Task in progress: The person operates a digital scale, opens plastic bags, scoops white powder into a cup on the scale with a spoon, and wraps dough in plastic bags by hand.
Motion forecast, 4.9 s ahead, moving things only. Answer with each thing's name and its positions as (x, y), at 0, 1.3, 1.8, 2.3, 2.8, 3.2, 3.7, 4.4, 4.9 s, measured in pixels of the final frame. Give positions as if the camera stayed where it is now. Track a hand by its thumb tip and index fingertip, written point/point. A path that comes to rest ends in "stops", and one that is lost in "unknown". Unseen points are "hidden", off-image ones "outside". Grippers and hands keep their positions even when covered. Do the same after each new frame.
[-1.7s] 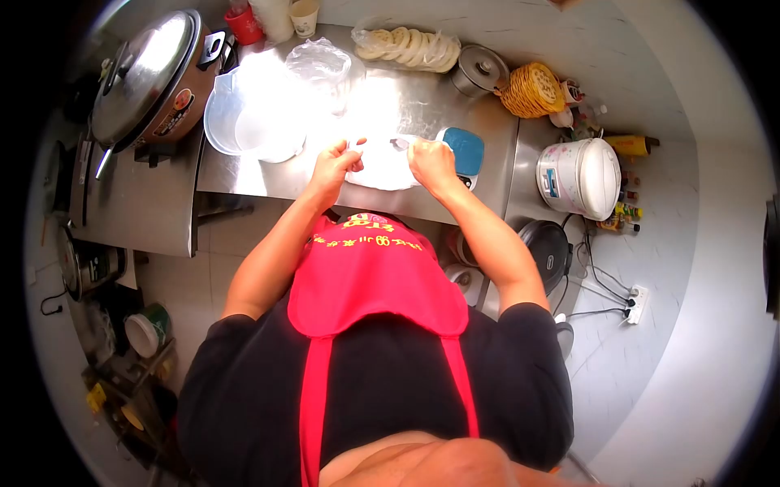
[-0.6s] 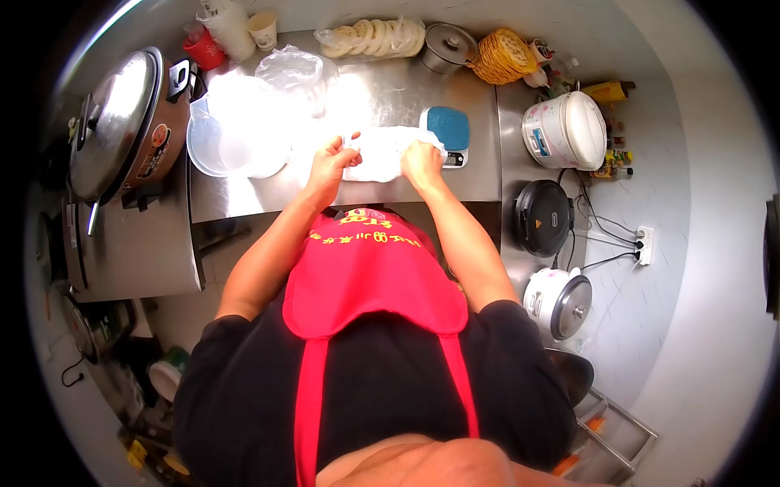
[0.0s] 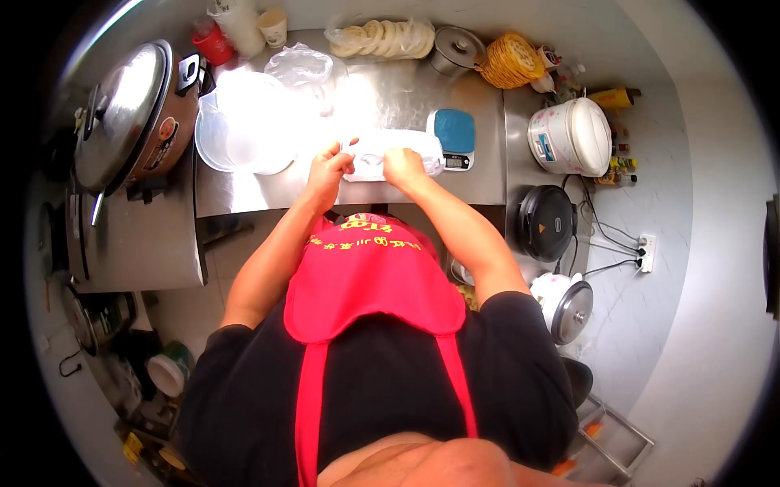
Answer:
metal spoon: (375, 159) (364, 152) (386, 153) (378, 156) (370, 160) (359, 149) hidden hidden hidden
left hand: (351, 155)/(358, 143) (346, 155)/(352, 140) (348, 154)/(354, 139) (350, 153)/(357, 138) (349, 151)/(355, 136) (347, 152)/(354, 137) (348, 154)/(354, 140) (347, 157)/(354, 143) (348, 160)/(347, 159)
right hand: (390, 163)/(391, 164) (382, 155)/(383, 157) (404, 158)/(405, 158) (404, 148)/(404, 149) (385, 165)/(385, 166) (377, 154)/(378, 157) (408, 159)/(407, 160) (387, 164)/(385, 164) (404, 165)/(404, 166)

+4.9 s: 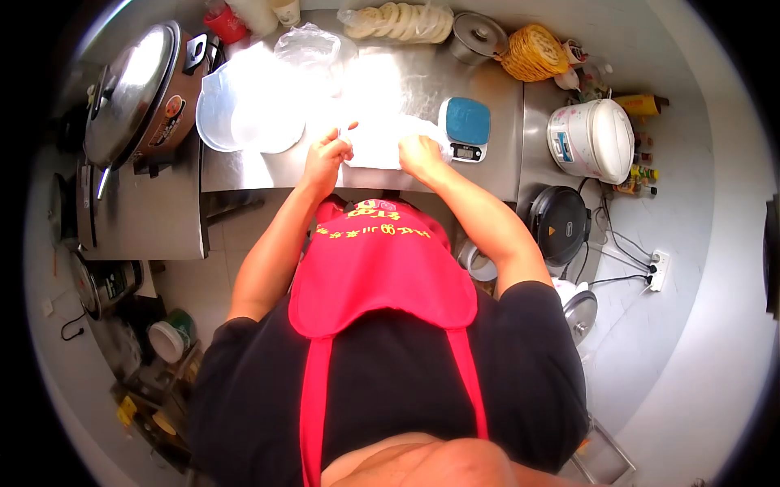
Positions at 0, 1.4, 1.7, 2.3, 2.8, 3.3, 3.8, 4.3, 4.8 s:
white plastic bag of powder: (379, 145) (386, 145) (419, 142) (413, 138) (421, 136) (385, 142) (385, 143) (381, 143) (389, 141)
left hand: (345, 144)/(344, 143) (345, 138)/(354, 121) (393, 137)/(396, 133) (381, 131)/(387, 124) (399, 136)/(411, 122) (331, 155)/(330, 138) (370, 174)/(363, 140) (356, 166)/(362, 141) (379, 156)/(364, 137)
right hand: (408, 152)/(409, 153) (408, 143)/(423, 139) (440, 128)/(450, 136) (449, 111)/(444, 126) (449, 110)/(450, 125) (439, 132)/(438, 131) (392, 150)/(397, 129) (392, 138)/(394, 124) (398, 145)/(399, 123)

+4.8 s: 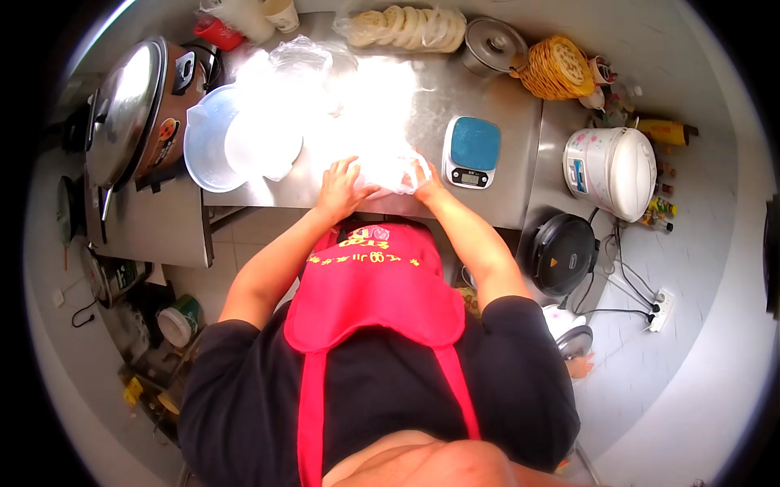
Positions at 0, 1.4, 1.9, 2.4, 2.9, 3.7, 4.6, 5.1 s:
white plastic bag of powder: (385, 169) (382, 181) (375, 201) (379, 188) (389, 185) (381, 187) stops
left hand: (372, 188)/(358, 167) (344, 175)/(352, 166) (370, 175)/(365, 179) (389, 169)/(392, 157) (376, 168)/(373, 172) (381, 165)/(383, 165) (357, 169)/(358, 168) (382, 176)/(382, 163)
right hand: (395, 173)/(398, 148) (427, 154)/(430, 160) (387, 190)/(400, 179) (382, 158)/(375, 166) (401, 135)/(386, 156) (393, 177)/(398, 179) (403, 159)/(395, 164) (380, 167)/(380, 169)

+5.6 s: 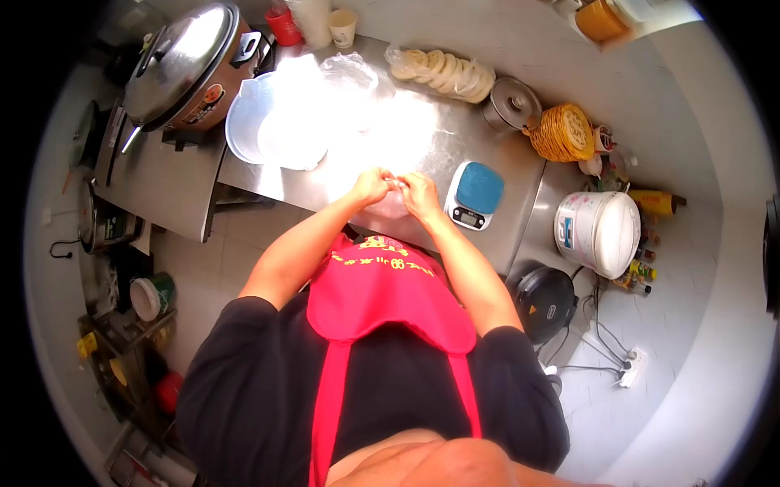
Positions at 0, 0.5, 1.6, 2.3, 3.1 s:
white plastic bag of powder: (389, 201) (389, 202) (405, 195) (400, 182) (410, 185)
right hand: (401, 186)/(400, 178) (396, 190)/(400, 187) (467, 185)/(510, 177) (365, 110)/(369, 87) (475, 187)/(516, 181)

